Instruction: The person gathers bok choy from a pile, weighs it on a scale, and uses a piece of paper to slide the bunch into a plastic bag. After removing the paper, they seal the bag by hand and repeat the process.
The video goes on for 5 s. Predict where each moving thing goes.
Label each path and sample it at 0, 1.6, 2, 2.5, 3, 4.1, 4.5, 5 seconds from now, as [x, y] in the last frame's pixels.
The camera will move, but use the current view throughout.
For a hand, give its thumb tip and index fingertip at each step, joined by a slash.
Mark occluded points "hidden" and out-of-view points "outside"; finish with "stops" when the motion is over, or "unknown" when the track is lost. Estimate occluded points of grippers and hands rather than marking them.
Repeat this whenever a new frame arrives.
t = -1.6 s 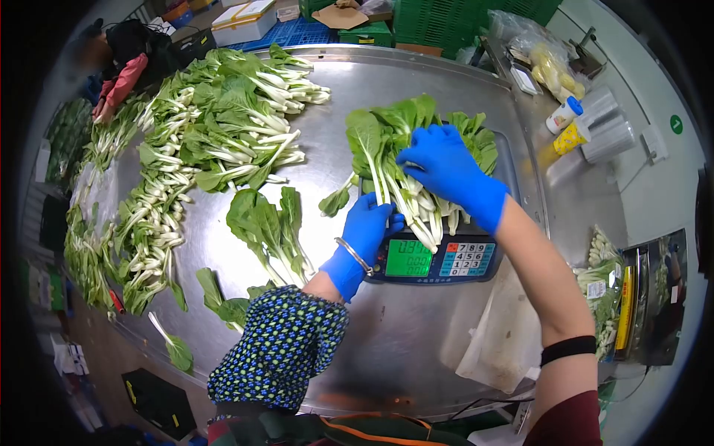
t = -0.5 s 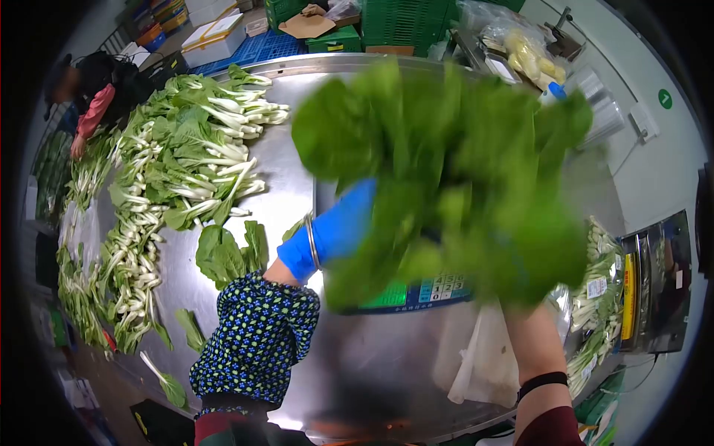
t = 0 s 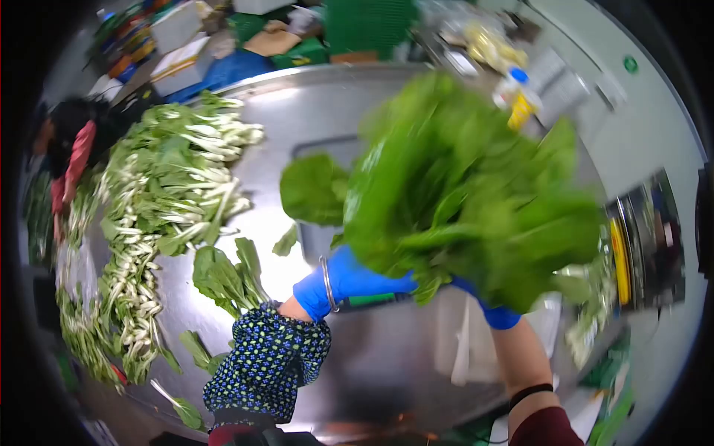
first bunch of bok choy: [452, 201] [490, 371] [472, 375] [466, 374] [533, 432] [500, 402] [467, 415] [501, 408]
beige paper sheet: [471, 340] [471, 340] [453, 378] [465, 378] [548, 424] [500, 397] [463, 401] [472, 395]
first clear plastic bag: hidden [518, 297] [518, 297] [518, 297] [519, 297] [508, 344] [470, 390] [487, 394]
left hand: [421, 287]/[420, 235] [444, 390]/[476, 371] [429, 402]/[413, 388] [465, 377]/[456, 368] [484, 330]/[489, 326] [508, 389]/[510, 383] [457, 403]/[441, 381] [456, 405]/[444, 405]
right hand: [460, 236]/[454, 217] [507, 338]/[504, 336] [479, 353]/[478, 342] [463, 395]/[469, 360] [522, 443]/[555, 417] [489, 409]/[528, 386] [489, 412]/[485, 407] [528, 408]/[522, 414]

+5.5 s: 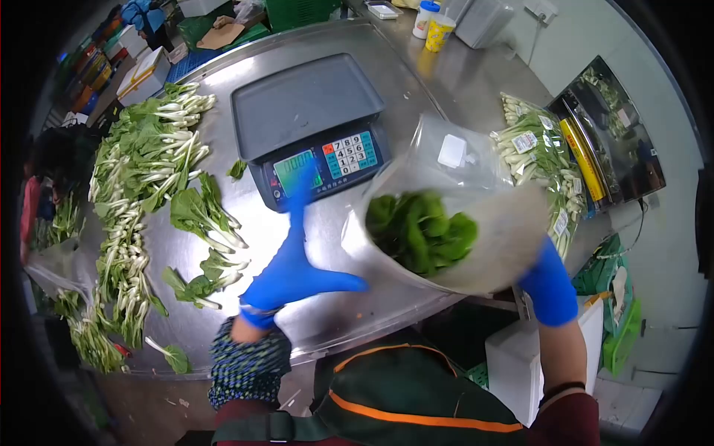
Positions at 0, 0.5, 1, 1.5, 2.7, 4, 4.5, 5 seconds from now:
first bunch of bok choy: [419, 232] [421, 245] [358, 284] [372, 287] [375, 316] [441, 304] [563, 149] hidden
beige paper sheet: [474, 245] [572, 81] [442, 138] stops
first clear plastic bag: [407, 234] [427, 242] [365, 285] [380, 287] [378, 313] [430, 303] [564, 151] hidden
left hand: [362, 272]/[328, 180] [403, 227]/[409, 221] [343, 334]/[331, 325] [348, 351]/[353, 353] [337, 367]/[339, 362] [368, 244]/[373, 240] [386, 263]/[383, 253] [174, 346]/[176, 340]

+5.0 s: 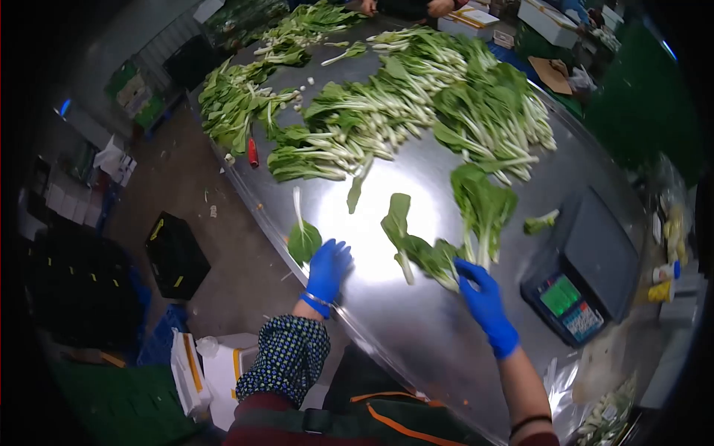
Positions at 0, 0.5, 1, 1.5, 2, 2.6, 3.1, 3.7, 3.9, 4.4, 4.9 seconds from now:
second bunch of bok choy: [318, 156] [290, 130] [289, 136] [300, 127] [285, 142] [317, 133] [309, 139] [300, 157] [316, 172] [392, 295] [506, 337]
left hand: [335, 248]/[338, 242] [305, 145]/[312, 154] [302, 149]/[306, 152] [313, 142]/[300, 141] [305, 149]/[302, 150] [324, 146]/[325, 147] [317, 158]/[319, 156] [306, 168]/[306, 169] [314, 196]/[320, 202] [383, 326]/[386, 328] [487, 374]/[501, 346]
right hand: [468, 279]/[468, 262] [322, 153]/[320, 139] [356, 108]/[363, 97] [355, 84]/[363, 90] [347, 111]/[355, 102] [346, 125]/[363, 105] [321, 143]/[333, 125] [313, 159]/[335, 146] [331, 191]/[347, 182] [406, 321]/[408, 316] [502, 373]/[507, 359]

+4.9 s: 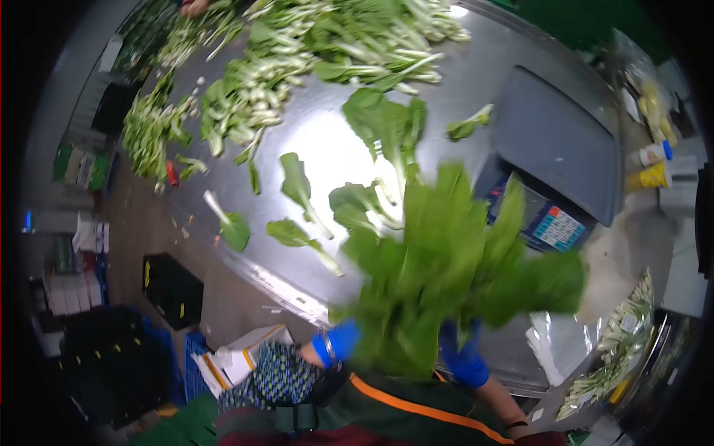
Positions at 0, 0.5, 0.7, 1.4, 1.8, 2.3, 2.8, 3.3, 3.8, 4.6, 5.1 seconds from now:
beige paper sheet: [611, 262] [611, 262] [611, 262] [611, 262] [611, 262] [611, 262] [579, 330] [566, 321] [555, 319] stops
second bunch of bok choy: [441, 279] [568, 119] [559, 121] [559, 121] [559, 121] [559, 121] [559, 121] [559, 121] [559, 121] [569, 121] [568, 121]
leafy bok choy stalk: [359, 209] [359, 209] [359, 209] [363, 205] [591, 126] [581, 113] stops
slender bok choy stalk: [303, 192] [303, 192] [303, 192] [296, 186] [447, 72] [519, 91] stops
broad-leaf bok choy stalk: hidden hidden hidden hidden [378, 124] [378, 124] [371, 132] [418, 19] [309, 145] stops
small bok choy sprig: [469, 124] [469, 124] [469, 124] [469, 124] [469, 124] [469, 124] [469, 124] [469, 124] [469, 124] [470, 111] [471, 101]
left hand: [414, 334]/[423, 297] [574, 142]/[538, 101] [377, 142]/[367, 121] [310, 227]/[327, 216] [458, 143]/[497, 143] [397, 151]/[418, 138] [393, 203]/[409, 195] [464, 123]/[499, 116] [496, 109]/[496, 91] [523, 113]/[526, 102] [450, 94]/[459, 92]
right hand: [449, 324]/[452, 305] [582, 145]/[604, 151] [529, 233]/[530, 220] [381, 232]/[389, 218] [570, 160]/[576, 157] [601, 307]/[610, 320] [567, 379]/[572, 365] [586, 357]/[595, 349] [626, 269]/[633, 258] [580, 144]/[584, 124] [624, 193]/[626, 182]

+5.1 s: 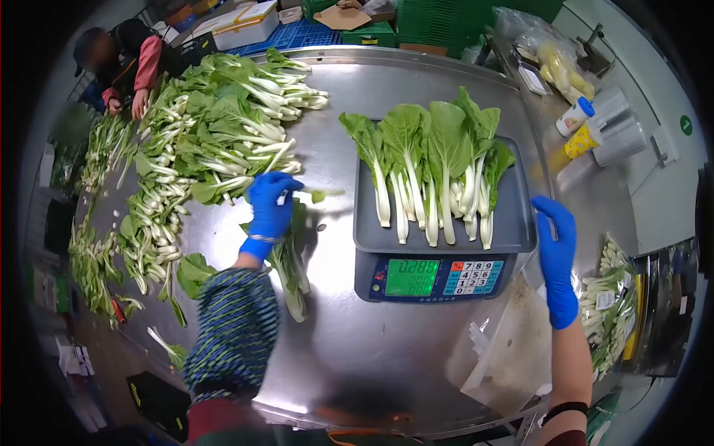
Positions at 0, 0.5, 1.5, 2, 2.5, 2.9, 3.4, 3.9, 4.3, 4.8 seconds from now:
beige paper sheet: [511, 348] [511, 348] [511, 348] [505, 381] [444, 392] [430, 382] [489, 423] outside outside outside
second bunch of bok choy: [437, 165] [439, 164] [542, 341] [523, 360] [457, 407] [441, 388] [486, 429] outside outside outside
second clear plastic bag: hidden hidden [534, 312] [534, 312] [534, 312] [534, 312] [534, 312] [529, 320] [528, 313] [534, 348]
left hand: [298, 194]/[305, 188] [411, 197]/[370, 166] [538, 361]/[529, 331] [488, 345]/[492, 327] [431, 382]/[452, 369] [414, 377]/[396, 359] [446, 363]/[451, 351] [511, 343]/[511, 337] [502, 340]/[499, 335] [522, 412]/[524, 408]
right hand: [534, 216]/[534, 200] [488, 169]/[496, 169] [544, 360]/[545, 348] [524, 393]/[516, 398] [473, 394]/[460, 390] [441, 379]/[458, 352] [469, 440]/[509, 410] outside outside outside/[511, 443]

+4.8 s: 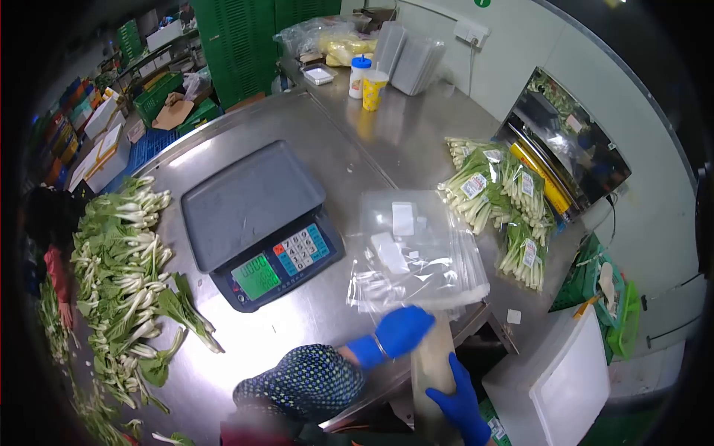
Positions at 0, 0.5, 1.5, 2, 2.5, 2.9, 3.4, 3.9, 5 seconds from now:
beige paper sheet: [435, 374] [364, 362] [357, 362] [345, 361] [348, 369] [345, 374] [321, 381] [326, 412] [653, 226]
second bunch of bok choy: [435, 379] [368, 367] [361, 367] [349, 371] [352, 380] [349, 384] [305, 361] [311, 412] [346, 393]
second clear plastic bag: [396, 268] [379, 268] [356, 280] [337, 315] [331, 349] [329, 369] [299, 377] [283, 431] [347, 399]
left hand: [428, 324]/[429, 319] [364, 345]/[332, 326] [323, 324]/[336, 321] [300, 350]/[298, 344] [308, 396]/[304, 382] [302, 393]/[303, 387] [237, 347]/[244, 360] [287, 443]/[268, 378] [321, 376]/[327, 359]
right hand: [430, 393]/[454, 357] [405, 368]/[413, 351] [404, 300]/[394, 302] [380, 356]/[375, 360] [386, 385]/[387, 380] [383, 402]/[384, 400] [427, 355]/[415, 364] outside/[343, 440] unknown

